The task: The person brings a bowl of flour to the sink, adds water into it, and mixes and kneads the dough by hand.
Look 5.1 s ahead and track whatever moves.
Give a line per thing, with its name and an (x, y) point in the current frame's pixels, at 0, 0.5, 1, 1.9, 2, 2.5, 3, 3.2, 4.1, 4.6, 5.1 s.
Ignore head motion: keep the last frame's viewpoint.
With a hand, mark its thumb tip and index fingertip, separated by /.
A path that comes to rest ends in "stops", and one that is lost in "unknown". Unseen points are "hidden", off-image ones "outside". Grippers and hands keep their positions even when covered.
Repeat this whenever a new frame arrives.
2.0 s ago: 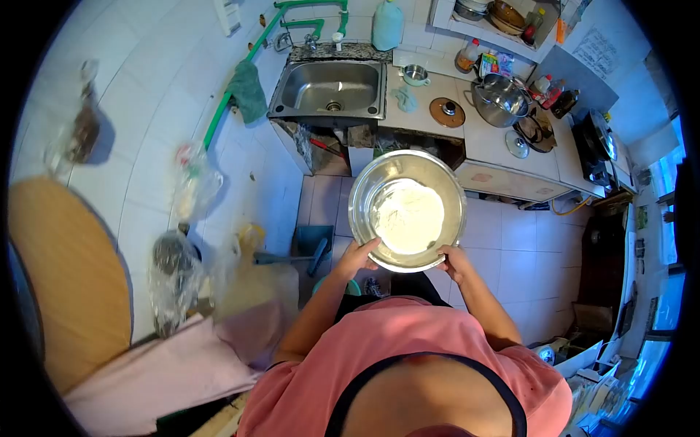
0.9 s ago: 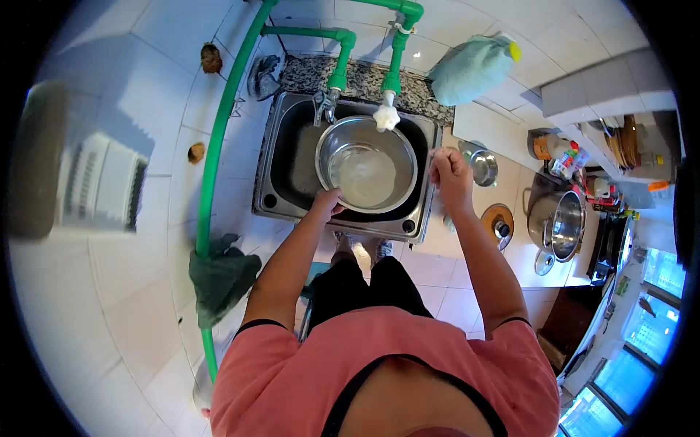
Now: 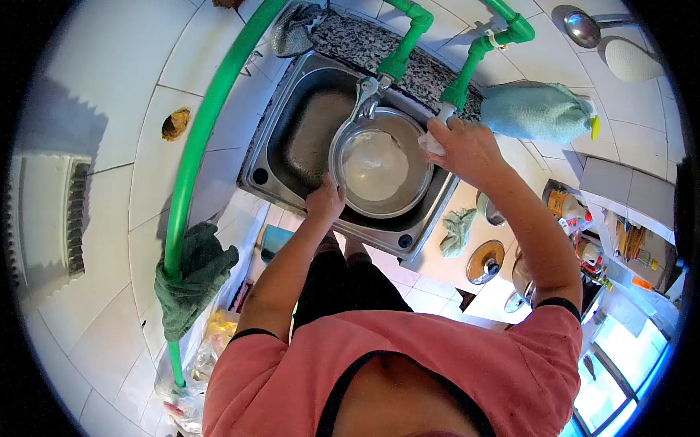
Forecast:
left hand: (342, 187)/(325, 180) (336, 177)/(323, 168) (339, 190)/(325, 182) (335, 165)/(326, 162) (337, 163)/(328, 161) (339, 178)/(330, 166) (341, 181)/(331, 160) (339, 178)/(327, 158) (336, 175)/(330, 155) stops
right hand: (430, 151)/(438, 127) (432, 149)/(440, 131) (435, 154)/(435, 132) (373, 178)/(371, 160) (368, 190)/(367, 173) (367, 179)/(359, 165) (374, 159)/(371, 147) (362, 180)/(360, 165) (366, 169)/(359, 159) (381, 161)/(376, 152) (390, 178)/(387, 170)

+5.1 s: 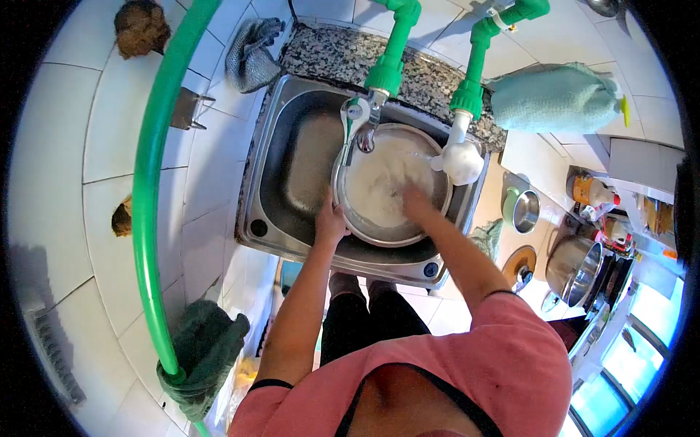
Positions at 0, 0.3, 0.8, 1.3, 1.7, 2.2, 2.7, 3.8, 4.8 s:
stainless steel mixing bowl: (393, 186) (393, 185) (391, 186) (412, 193) (412, 193) (412, 193) (389, 190) stops
white flour dough mixture: (385, 186) (382, 187) (381, 184) (384, 196) (386, 206) (385, 199) (385, 182) (384, 184) (390, 182)
left hand: (344, 207)/(330, 189) (342, 208)/(330, 188) (342, 208)/(331, 186) (483, 181)/(463, 135) (481, 184)/(463, 157) (478, 181)/(468, 145) (345, 212)/(331, 196) (342, 204)/(331, 191) (344, 205)/(337, 196)
right hand: (403, 200)/(398, 191) (385, 186)/(375, 178) (396, 180)/(393, 168) (392, 205)/(392, 195) (399, 206)/(398, 198) (380, 220)/(379, 213) (368, 214)/(362, 203) (397, 188)/(392, 171) (397, 222)/(390, 217)

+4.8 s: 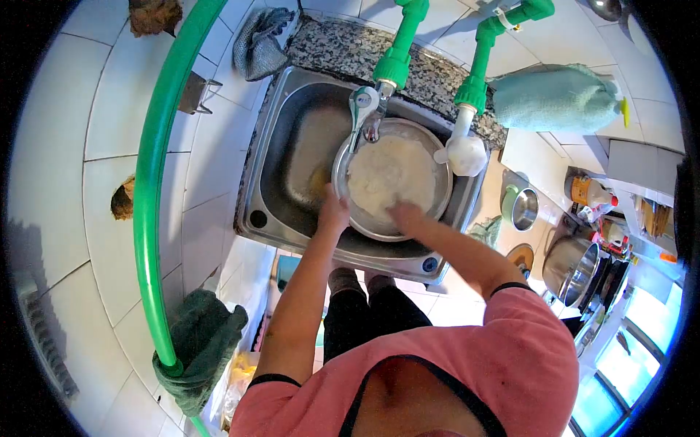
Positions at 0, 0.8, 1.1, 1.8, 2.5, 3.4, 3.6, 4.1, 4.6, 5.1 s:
right hand: (396, 217)/(389, 211) (405, 186)/(399, 178) (373, 170)/(364, 164) (385, 213)/(386, 203) (393, 170)/(387, 158) (359, 166)/(355, 162) (411, 145)/(414, 145) (378, 175)/(370, 164) (379, 179)/(374, 168) (391, 182)/(389, 165)

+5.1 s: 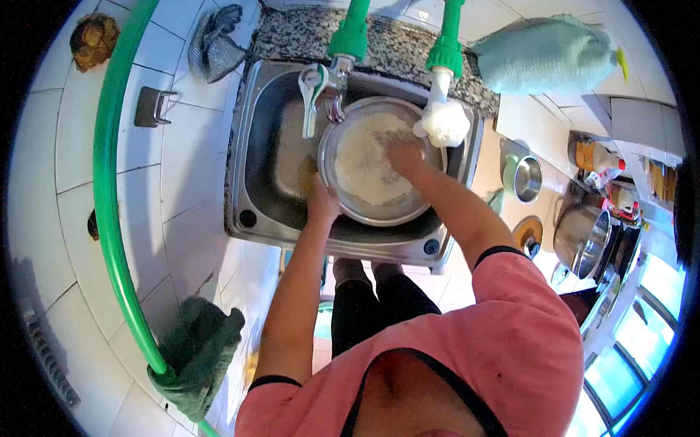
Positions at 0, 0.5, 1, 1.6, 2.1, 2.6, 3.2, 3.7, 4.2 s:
left hand: (333, 188)/(321, 177) (331, 187)/(319, 175) (336, 188)/(327, 179) (336, 185)/(326, 178) (337, 185)/(328, 181) (333, 187)/(325, 182) (333, 185)/(323, 176) (332, 184)/(321, 177) (333, 180)/(314, 165)
right hand: (383, 164)/(378, 146) (421, 175)/(416, 169) (369, 200)/(360, 192) (377, 168)/(369, 141) (392, 186)/(380, 164) (380, 201)/(368, 184) (366, 165)/(351, 150) (378, 164)/(370, 140) (379, 166)/(381, 152)

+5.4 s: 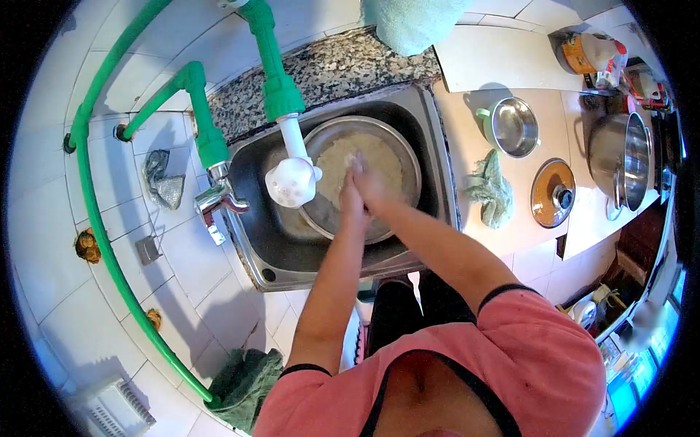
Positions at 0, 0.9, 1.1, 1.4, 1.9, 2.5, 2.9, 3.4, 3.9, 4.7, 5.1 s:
left hand: (345, 168)/(359, 164) (341, 166)/(357, 166) (343, 167)/(360, 168) (326, 183)/(340, 171) (343, 181)/(348, 180) (344, 191)/(356, 186) (336, 166)/(355, 163) (342, 176)/(361, 169) (335, 173)/(359, 168) (332, 179)/(346, 176) (344, 173)/(361, 173)
right hand: (353, 166)/(356, 167) (343, 184)/(356, 157) (348, 172)/(362, 145) (333, 193)/(349, 168) (341, 175)/(349, 156) (348, 200)/(355, 188) (348, 183)/(350, 169) (354, 160)/(366, 147) (342, 176)/(353, 157) (337, 183)/(341, 163) (354, 163)/(353, 164)

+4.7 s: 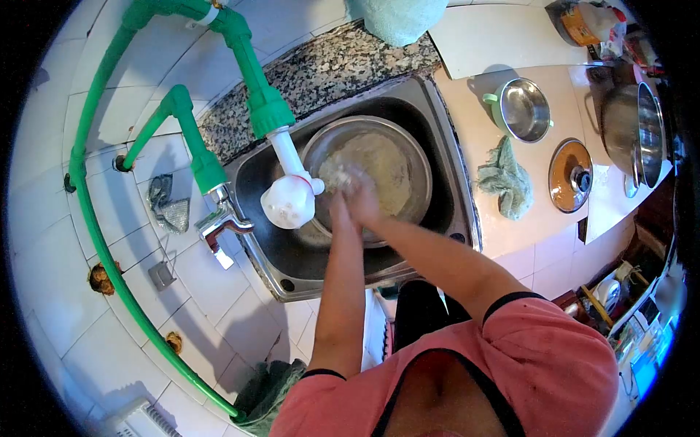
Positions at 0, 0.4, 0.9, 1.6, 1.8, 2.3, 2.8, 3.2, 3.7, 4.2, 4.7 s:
left hand: (341, 183)/(355, 178) (352, 176)/(370, 174) (348, 177)/(363, 173) (350, 201)/(361, 196) (351, 197)/(359, 190) (352, 192)/(360, 186) (340, 186)/(363, 180) (331, 188)/(362, 173) (363, 204)/(377, 202) (339, 187)/(350, 178) (348, 199)/(347, 192)
right hand: (346, 187)/(348, 166) (361, 165)/(361, 165) (353, 184)/(360, 172) (367, 187)/(366, 168) (357, 203)/(361, 185) (357, 194)/(362, 177) (352, 187)/(360, 180) (354, 194)/(364, 170) (379, 202)/(385, 185) (360, 179)/(367, 173) (351, 188)/(359, 178)

